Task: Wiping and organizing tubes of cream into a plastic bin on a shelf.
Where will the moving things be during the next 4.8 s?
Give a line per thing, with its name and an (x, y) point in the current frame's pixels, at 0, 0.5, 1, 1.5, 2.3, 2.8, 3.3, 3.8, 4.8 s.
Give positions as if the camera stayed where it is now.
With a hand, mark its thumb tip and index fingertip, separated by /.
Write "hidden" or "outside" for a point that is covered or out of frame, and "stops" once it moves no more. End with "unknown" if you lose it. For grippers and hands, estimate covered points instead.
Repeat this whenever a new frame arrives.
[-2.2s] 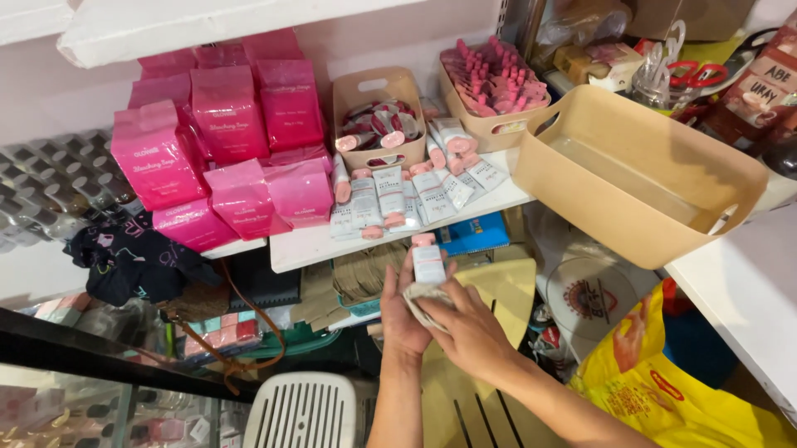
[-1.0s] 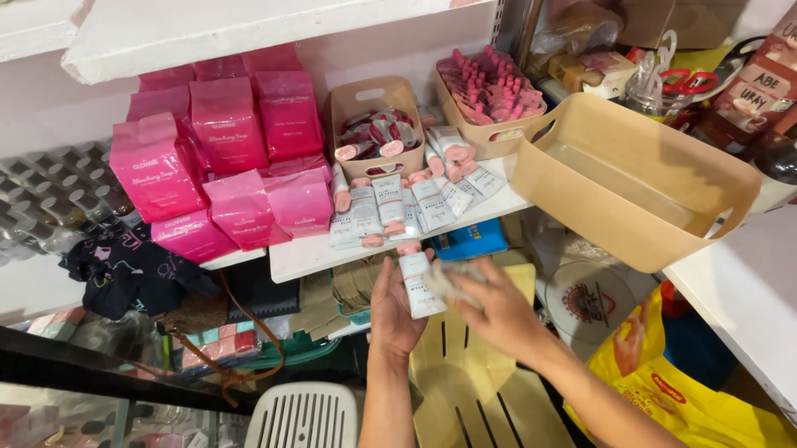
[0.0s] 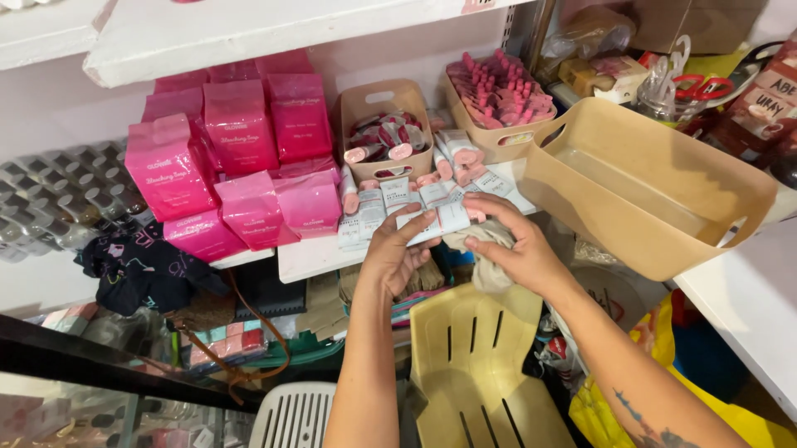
beige cleaning cloth: (488, 253) (450, 166) (471, 191) (590, 240) (649, 346) outside outside (596, 385) (734, 399)
large beige plastic bin: (648, 187) (648, 187) (648, 187) (627, 189) (652, 251) (743, 324) (693, 281) (683, 272) outside
white cream tube with pink cap: (440, 219) (435, 140) (422, 141) stops
left hand: (428, 215)/(419, 207) (431, 216)/(407, 181) (441, 231)/(421, 197) (494, 257)/(476, 225) (480, 259)/(479, 254) (598, 315)/(557, 287) (585, 311)/(526, 283) (567, 305)/(535, 271) (678, 365)/(655, 284)
right hand: (470, 245)/(467, 205) (448, 172)/(434, 140) (463, 199)/(473, 147) (587, 245)/(614, 216) (650, 359)/(663, 328) outside outside/(700, 376) (599, 402)/(621, 369) (733, 412)/outside

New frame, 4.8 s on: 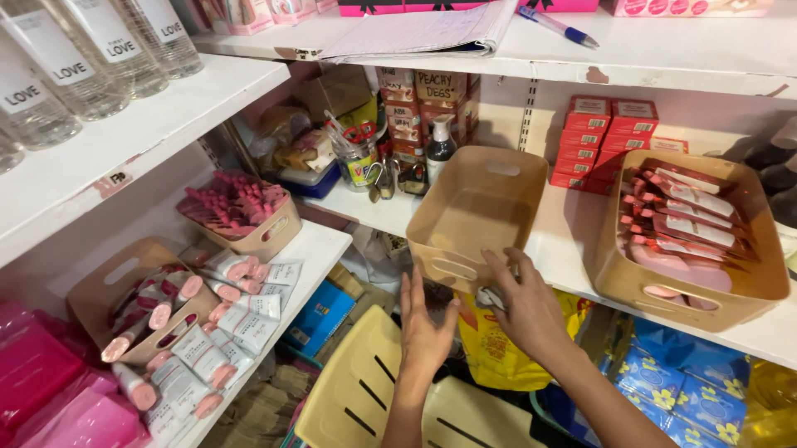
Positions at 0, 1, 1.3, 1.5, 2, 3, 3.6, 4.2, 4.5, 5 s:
beige cleaning cloth: (491, 297) (342, 420) (267, 399) (189, 408) outside outside stops
large beige plastic bin: (477, 214) (442, 244) stops
white cream tube with pink cap: (204, 357) (204, 357) (204, 357) (204, 357) (204, 357) (204, 357) (238, 357) (236, 396) stops
left hand: (457, 303)/(412, 264) (337, 432)/(323, 417) outside/(185, 410) outside/(119, 398) outside (258, 402)/(201, 388) (230, 402)/(229, 391) (228, 397)/(229, 381) (240, 394)/(234, 381) (248, 392)/(239, 379)
right hand: (493, 306)/(487, 250) outside/(315, 415) (279, 413)/(280, 359) (200, 427)/(205, 377) outside (246, 388)/(213, 368) (266, 393)/(243, 380) (263, 341)/(263, 306) (256, 335)/(259, 301) (267, 348)/(267, 317)

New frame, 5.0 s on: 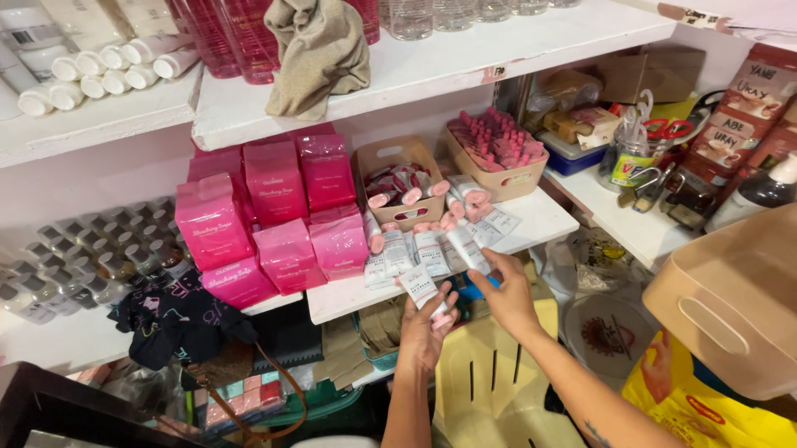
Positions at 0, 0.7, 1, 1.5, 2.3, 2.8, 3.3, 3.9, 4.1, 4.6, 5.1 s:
large beige plastic bin: (729, 299) (729, 299) (729, 299) (729, 299) (729, 299) (729, 299) (729, 299) (729, 299) (729, 299) (729, 299) outside
white cream tube with pink cap: (425, 295) (407, 319) (417, 326) (404, 334) (419, 329) (485, 326) (497, 324) (521, 347) (536, 345) (654, 289) outside
white cream tube with pink cap: (466, 246) (457, 303) (454, 300) (426, 318) (442, 312) (513, 314) (529, 315) (551, 355) (564, 348) (709, 302) outside
white cream tube with pink cap: (430, 250) (430, 250) (430, 250) (432, 249) (484, 236) (588, 287) (624, 324) (587, 370) (615, 376) outside outside
left hand: (440, 296)/(434, 282) (412, 308)/(416, 303) (432, 326)/(427, 312) (426, 327)/(423, 315) (436, 319)/(430, 308) (508, 318)/(502, 305) (520, 322)/(516, 306) (541, 343)/(541, 336) (544, 325)/(558, 335) (670, 267)/(699, 279) outside/(779, 261)
right hand: (472, 274)/(484, 250) (486, 309)/(471, 277) (468, 279)/(470, 249) (429, 281)/(436, 259) (491, 241)/(498, 235) (577, 311)/(574, 292) (637, 312)/(626, 304) (593, 335)/(558, 337) (592, 338)/(579, 323) (766, 299)/(722, 296) outside

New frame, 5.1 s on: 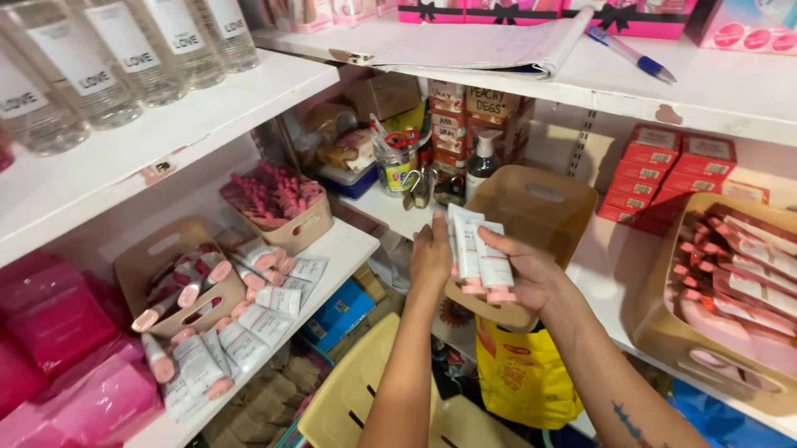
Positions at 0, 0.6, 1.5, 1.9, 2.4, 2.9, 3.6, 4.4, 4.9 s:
large beige plastic bin: (523, 239) (513, 258) (361, 237) (349, 226) (352, 218) stops
white cream tube with pink cap: (458, 251) (479, 238) (334, 216) (338, 212) (329, 217) (329, 203) (321, 197) (338, 207) (335, 212)
white cream tube with pink cap: (470, 253) (496, 235) (348, 215) (350, 212) (340, 221) (348, 220) (361, 216) stops
white cream tube with pink cap: (494, 261) (515, 250) (360, 219) (359, 213) (346, 221) (354, 219) (367, 214) stops
left hand: (438, 213)/(440, 229) (443, 275)/(437, 278) (299, 254)/(300, 266) (294, 245)/(286, 244) (306, 228)/(303, 212) (309, 233)/(303, 215) (319, 215)/(322, 198) (351, 222)/(341, 206) (347, 223)/(337, 223)
right hand: (485, 230)/(461, 240) (515, 218)/(492, 223) (343, 196)/(339, 207) (342, 196)/(339, 206) (332, 205)/(333, 209) (337, 202)/(340, 208) (354, 199)/(358, 194) (352, 202)/(365, 183) (359, 194)/(368, 189)

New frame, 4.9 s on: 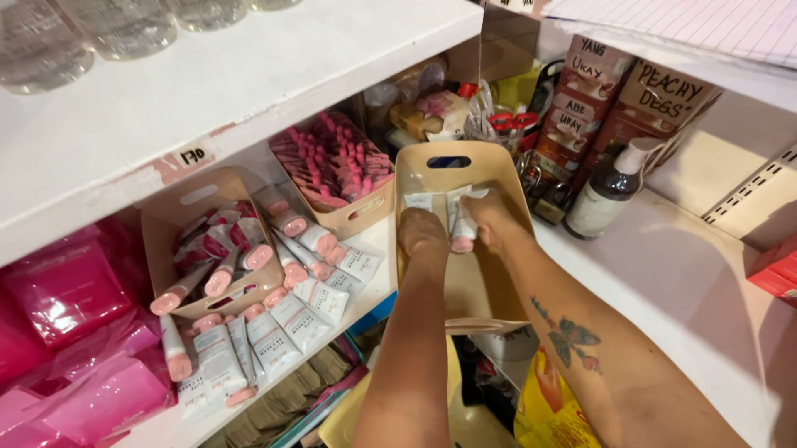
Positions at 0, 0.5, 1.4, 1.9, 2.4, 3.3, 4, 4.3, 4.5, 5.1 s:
white cream tube with pink cap: (420, 209) (414, 216) (414, 209) (413, 207) (418, 226) stops
white cream tube with pink cap: (456, 219) (438, 212) (437, 213) (435, 208) (456, 197) stops
white cream tube with pink cap: (468, 220) (464, 208) (464, 207) (461, 207) (483, 193) stops
left hand: (431, 224)/(416, 219) (469, 243)/(438, 215) (440, 241)/(427, 215) (434, 230)/(425, 219) (354, 288)/(339, 263) (291, 382)/(270, 351) (267, 396)/(253, 364) (251, 401)/(237, 371) (234, 399)/(218, 368) (200, 362)/(190, 333)
right hand: (461, 196)/(470, 189) (448, 208)/(460, 205) (448, 243)/(451, 207) (444, 242)/(431, 215) (413, 265)/(406, 224) (326, 345)/(303, 309) (320, 346)/(280, 324) (310, 351)/(270, 314) (288, 332)/(258, 297) (261, 275)/(219, 252)

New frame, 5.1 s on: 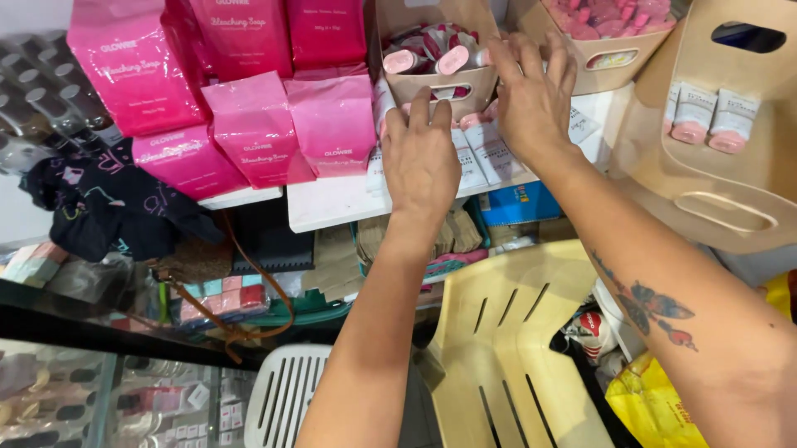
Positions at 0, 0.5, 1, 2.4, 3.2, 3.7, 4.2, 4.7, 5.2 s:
white cream tube with pink cap: (486, 56) (486, 86) (449, 140) (788, 141) (774, 133) (731, 104) (794, 71) (793, 84) (791, 101)
white cream tube with pink cap: (455, 55) (455, 55) (449, 71) outside outside (781, 115) (786, 105) (766, 118) (766, 118)
left hand: (435, 141)/(440, 107) (452, 98)/(480, 109) (456, 132)/(469, 129) outside (787, 149)/outside (757, 129)/(716, 90) outside (628, 115)/(620, 70) (468, 170)/(461, 129)
right hand: (506, 90)/(491, 40) (496, 116)/(497, 92) (463, 89)/(451, 49) outside outside (780, 132)/(790, 107) (779, 133)/(791, 101) (706, 91)/(730, 21) (508, 145)/(507, 91)

